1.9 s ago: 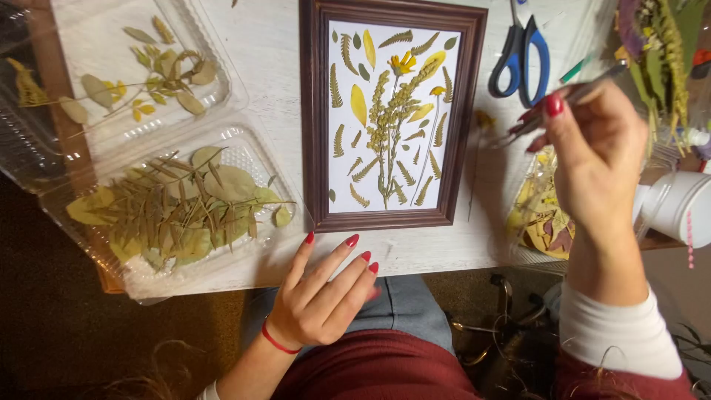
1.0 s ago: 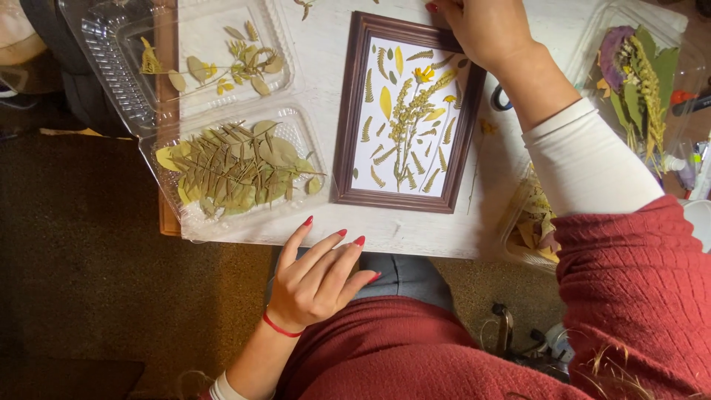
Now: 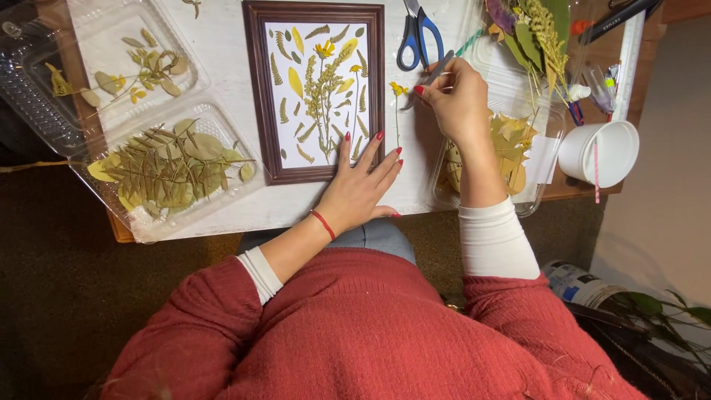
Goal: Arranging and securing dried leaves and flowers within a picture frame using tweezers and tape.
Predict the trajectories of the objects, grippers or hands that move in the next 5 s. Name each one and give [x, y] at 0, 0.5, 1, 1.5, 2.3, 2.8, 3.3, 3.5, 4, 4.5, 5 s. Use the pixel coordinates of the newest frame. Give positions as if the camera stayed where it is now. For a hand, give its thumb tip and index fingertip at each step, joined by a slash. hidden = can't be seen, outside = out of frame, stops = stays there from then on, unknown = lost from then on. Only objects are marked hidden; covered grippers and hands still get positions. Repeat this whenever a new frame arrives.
curved metal tweezers: [429, 80] [424, 75] [327, 39] [305, 58] [294, 58] [287, 60] [283, 63] [292, 66] [360, 94] [439, 135] [455, 184]
pressed yellow flower with long thin stem: [397, 111] [400, 101] [295, 92] [287, 84] [282, 88] [279, 90] [277, 90] [276, 96] stops
left hand: [397, 214]/[398, 160] [393, 224]/[398, 164] [325, 238]/[317, 202] [313, 220]/[306, 192] [324, 225]/[312, 176] [324, 226]/[311, 177] [324, 226]/[311, 176] [325, 226]/[312, 176] [324, 225]/[312, 178] [304, 230]/[297, 208] [304, 184]/[303, 164]
right hand: [423, 87]/[431, 75] [422, 80]/[430, 70] [316, 52]/[324, 41] [303, 56]/[313, 61] [291, 60]/[303, 68] [285, 61]/[298, 67] [281, 63]/[288, 64] [286, 61]/[292, 58] [371, 76]/[377, 67] [426, 138]/[446, 129] [442, 184]/[460, 178]

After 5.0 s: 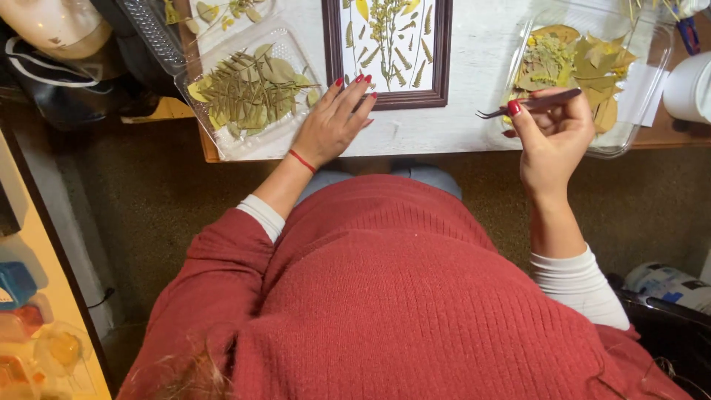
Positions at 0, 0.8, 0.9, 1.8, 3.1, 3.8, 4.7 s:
curved metal tweezers: [531, 103] [530, 102] [530, 101] [345, 45] [332, 52] [341, 49] [466, 135]
pressed yellow flower with long thin stem: [353, 33] [353, 33] [353, 33] [353, 33] [326, 69] [357, 29] [357, 29]
left hand: [370, 121]/[372, 95] [360, 136]/[364, 117] [355, 149]/[366, 134] [381, 151]/[361, 128] [389, 158]/[357, 115] [389, 161]/[356, 116] [368, 199]/[347, 156]
right hand: [516, 105]/[537, 96] [515, 104]/[537, 96] [514, 103]/[536, 95] [347, 64]/[347, 42] [333, 66]/[327, 49] [343, 59]/[341, 40] [457, 142]/[468, 130]

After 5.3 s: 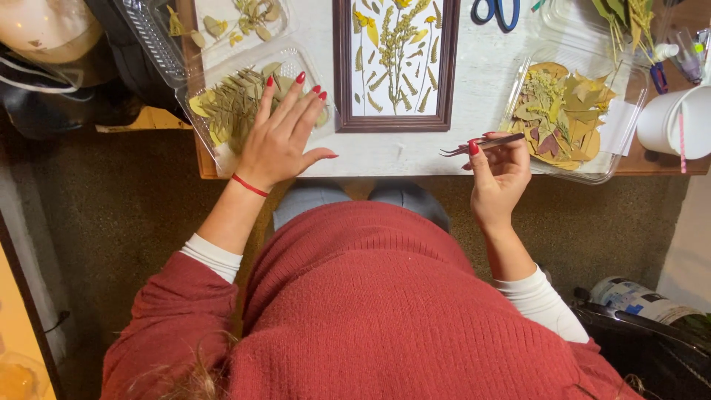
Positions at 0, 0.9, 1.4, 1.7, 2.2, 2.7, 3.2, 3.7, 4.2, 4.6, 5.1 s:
curved metal tweezers: [484, 143] [471, 90] [401, 21] [395, 21] hidden hidden hidden [493, 42] [531, 77] [537, 91] [527, 83]
pressed yellow flower with long thin stem: [362, 50] [362, 50] [362, 50] [368, 50] [368, 52] [370, 55] [382, 62] stops
left hand: [338, 157]/[320, 98] [369, 142]/[370, 73] [374, 180]/[375, 123] [373, 181]/[374, 125] [374, 181]/[372, 125] [374, 182]/[373, 126] [374, 182]/[373, 126] [371, 186]/[372, 130] [367, 187]/[368, 133] [369, 181]/[364, 128] [375, 182]/[367, 138]
right hand: [474, 146]/[490, 138] [458, 93]/[470, 85] [396, 19]/[407, 28] [393, 17]/[402, 25] [392, 16]/[398, 22] [391, 16]/[398, 15] [400, 19]/[406, 17] [488, 42]/[502, 32] [523, 77]/[535, 68] [529, 90]/[543, 82] [515, 84]/[530, 72]

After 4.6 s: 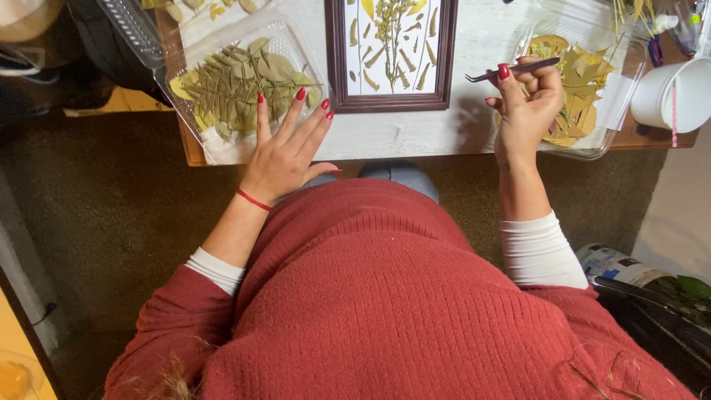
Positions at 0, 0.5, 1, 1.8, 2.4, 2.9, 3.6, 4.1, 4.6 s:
curved metal tweezers: [515, 70] [505, 61] [483, 41] [436, 5] outside [420, 1] outside [340, 19] [339, 32]
left hand: [337, 172]/[328, 115] [344, 173]/[333, 125] [348, 177]/[350, 165] [205, 161]/[201, 165] [216, 161]/[209, 168] [189, 156]/[188, 159] [173, 164]/[170, 163] [202, 125]/[200, 123] [236, 103]/[235, 106]
right hand: [507, 69]/[523, 60] [492, 63]/[509, 49] [472, 46]/[487, 29] outside outside outside outside [337, 14]/[341, 9] [335, 32]/[338, 24]

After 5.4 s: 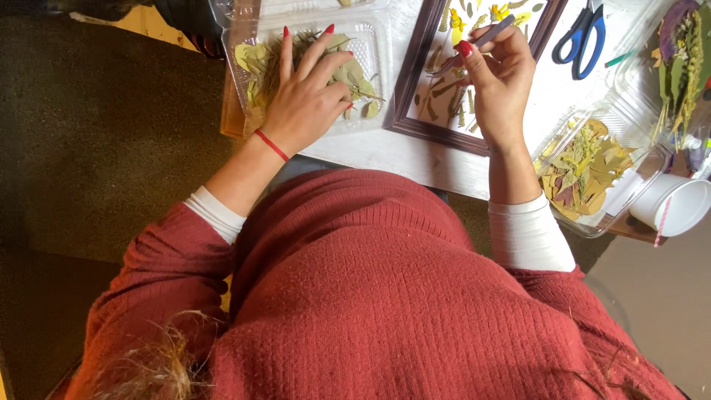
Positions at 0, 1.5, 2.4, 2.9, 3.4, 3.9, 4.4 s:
curved metal tweezers: [475, 43] [491, 88] hidden hidden hidden hidden hidden
left hand: [353, 104]/[341, 102] [416, 101]/[413, 97] [443, 178]/[435, 144] [457, 181]/[442, 121] [462, 183]/[440, 114] stops
right hand: [466, 47]/[475, 39] [489, 87]/[499, 77] [468, 48]/[466, 47] [453, 54]/[453, 49] [450, 57]/[451, 53] [447, 58]/[450, 55] unknown

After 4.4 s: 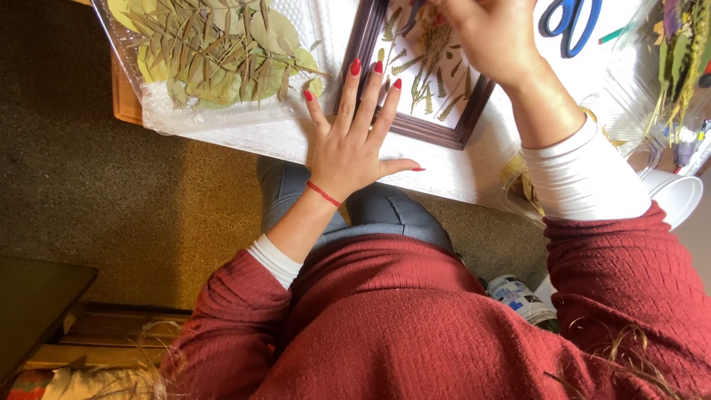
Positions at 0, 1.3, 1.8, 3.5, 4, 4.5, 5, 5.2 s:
left hand: [423, 168]/[393, 82] [387, 168]/[380, 119] [390, 163]/[372, 108] [406, 155]/[381, 71] [406, 155]/[376, 69] [403, 151]/[378, 83] [397, 138]/[378, 102] [397, 137]/[377, 102]

